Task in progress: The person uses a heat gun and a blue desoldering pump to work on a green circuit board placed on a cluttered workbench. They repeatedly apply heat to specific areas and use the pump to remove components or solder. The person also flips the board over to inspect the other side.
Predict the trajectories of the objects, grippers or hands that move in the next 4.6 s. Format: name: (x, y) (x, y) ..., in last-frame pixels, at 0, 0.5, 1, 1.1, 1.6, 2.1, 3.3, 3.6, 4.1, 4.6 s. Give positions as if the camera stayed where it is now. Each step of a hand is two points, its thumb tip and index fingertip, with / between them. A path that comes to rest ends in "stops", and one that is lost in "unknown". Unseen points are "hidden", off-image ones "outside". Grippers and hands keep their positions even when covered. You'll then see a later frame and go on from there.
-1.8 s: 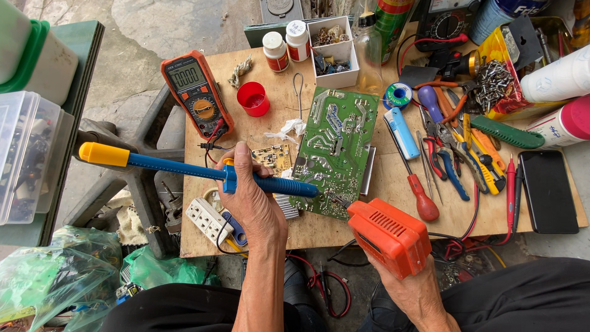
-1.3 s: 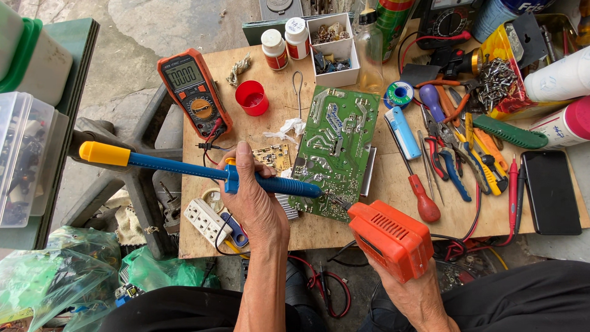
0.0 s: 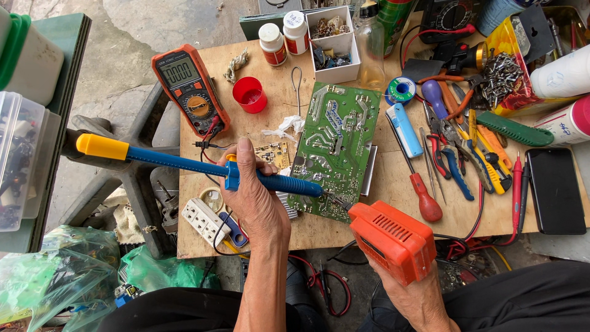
blue and yellow desoldering pump: (222, 172) (228, 160) (232, 158) (232, 158) (198, 184) (231, 199) (407, 311) (400, 311) (335, 296) (279, 230)
orange soldering gun: (393, 240) (392, 239) (391, 239) (390, 240) (417, 248) (449, 240) (499, 232) (478, 230) (518, 240) (461, 251)
left hand: (242, 142)/(240, 153) (249, 133)/(242, 147) (254, 130)/(248, 148) (255, 130)/(251, 148) (213, 151)/(215, 156) (279, 193)/(266, 188) (434, 324)/(409, 292) (426, 323)/(406, 293) (335, 305)/(332, 285) (300, 212)/(289, 214)
right hand: (366, 253)/(368, 219) (365, 251)/(366, 219) (363, 252)/(360, 221) (366, 256)/(370, 222) (386, 262)/(397, 231) (404, 269)/(403, 251) (460, 251)/(446, 234) (438, 250)/(425, 234) (465, 241)/(460, 234) (415, 262)/(408, 267)

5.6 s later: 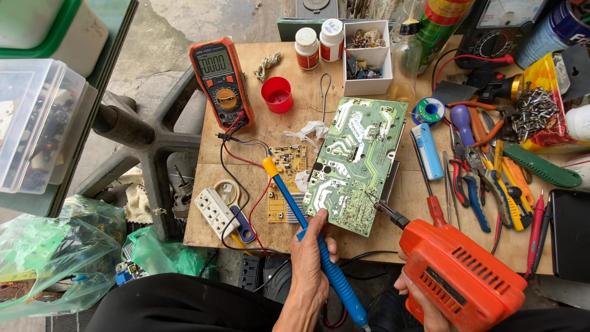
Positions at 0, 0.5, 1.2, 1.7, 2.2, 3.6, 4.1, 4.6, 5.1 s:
blue and yellow desoldering pump: (306, 231) (306, 226) (305, 227) (305, 227) (306, 226) (229, 185) (212, 202) (221, 200) (222, 196)
orange soldering gun: (458, 272) (445, 266) (424, 262) (422, 259) (431, 259) (415, 251) (412, 247) stops
left hand: (323, 211)/(323, 222) (324, 210)/(324, 223) (323, 212)/(321, 221) (322, 211)/(321, 220) (323, 211)/(320, 221) (281, 167)/(263, 169) (249, 174)/(239, 181) (261, 173)/(247, 179) (261, 167)/(247, 176)
right hand: (413, 272)/(437, 251) (406, 259)/(438, 210) (390, 274)/(422, 238) (386, 263)/(429, 206) (392, 266)/(427, 215) (387, 271)/(390, 266) (387, 266)/(387, 267) (385, 265)/(386, 264) (386, 266)/(388, 261)

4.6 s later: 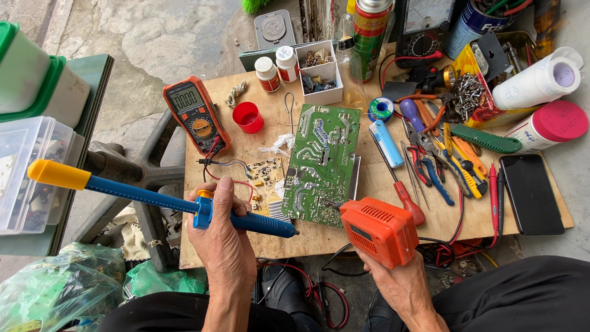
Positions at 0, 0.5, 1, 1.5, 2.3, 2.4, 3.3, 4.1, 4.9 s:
blue and yellow desoldering pump: (195, 208) (195, 205) (215, 192) (215, 193) (206, 202) (209, 203) (208, 205) (193, 196) (197, 198)
orange soldering gun: (380, 230) (382, 231) (382, 231) (366, 247) (346, 41) (334, 30) (319, 28) (398, 226) (377, 228)
left hand: (225, 180)/(216, 189) (225, 176)/(215, 185) (242, 166)/(232, 174) (242, 166)/(232, 176) (230, 170)/(225, 180) (233, 170)/(229, 182) (229, 176)/(228, 187) (215, 165)/(210, 177) (221, 167)/(212, 181)
right hand: (360, 250)/(362, 250) (362, 251)/(364, 248) (361, 252)/(366, 236) (359, 269)/(365, 233) (330, 73)/(332, 87) (322, 63)/(325, 76) (312, 58)/(320, 71) (373, 239)/(390, 201) (356, 248)/(358, 251)

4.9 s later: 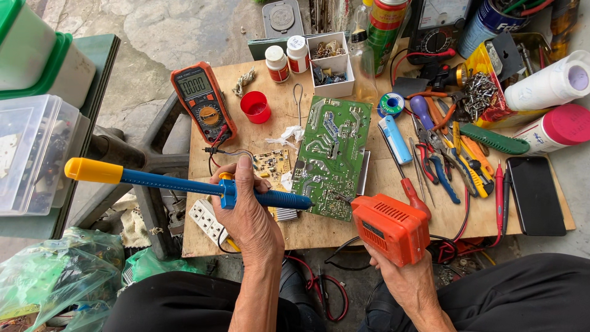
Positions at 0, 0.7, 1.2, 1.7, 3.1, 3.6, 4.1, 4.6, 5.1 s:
blue and yellow desoldering pump: (218, 190) (223, 190) (224, 189) (224, 187) (243, 167) (234, 167) (227, 173) stops
left hand: (243, 159)/(232, 173) (247, 161)/(239, 172) (247, 161)/(239, 172) (247, 158)/(239, 170) (264, 139)/(260, 151) (254, 138)/(250, 150) (246, 143)/(243, 156) stops
right hand: (369, 246)/(370, 249) (369, 247)/(371, 248) (370, 249)/(372, 247) (370, 250)/(373, 242) (368, 253)/(377, 230) (369, 254)/(376, 232) (367, 250)/(384, 229) (360, 242)/(408, 188) (370, 253)/(377, 234)

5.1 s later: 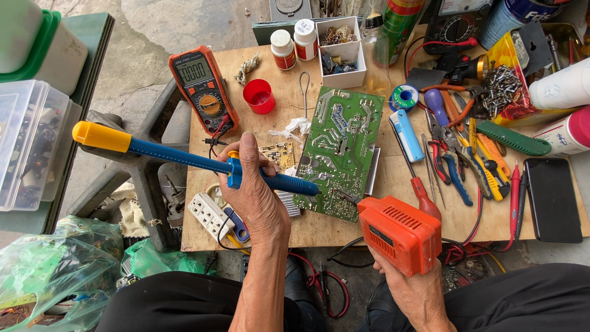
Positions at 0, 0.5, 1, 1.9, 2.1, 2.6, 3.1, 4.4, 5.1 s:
right hand: (374, 250)/(382, 230) (374, 248)/(392, 232) (366, 243)/(418, 185) (374, 259)/(385, 232) (375, 260)/(388, 232) (377, 262)/(387, 239) (375, 257)/(389, 217) (376, 243)/(420, 186) (379, 251)/(415, 199)

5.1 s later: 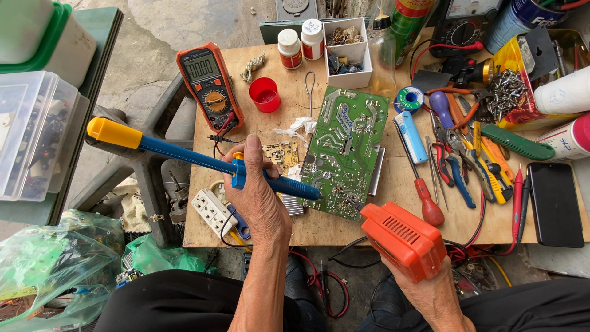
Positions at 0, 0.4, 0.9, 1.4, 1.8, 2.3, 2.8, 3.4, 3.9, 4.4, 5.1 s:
orange soldering gun: (404, 239) (417, 232) (405, 233) stops
right hand: (379, 251)/(416, 200) (388, 243)/(422, 193) (378, 249)/(400, 217) (374, 240)/(421, 185) (379, 238)/(420, 187) (373, 240)/(421, 185) (378, 247)/(401, 214) (372, 238)/(421, 182) (376, 242)/(421, 187) stops

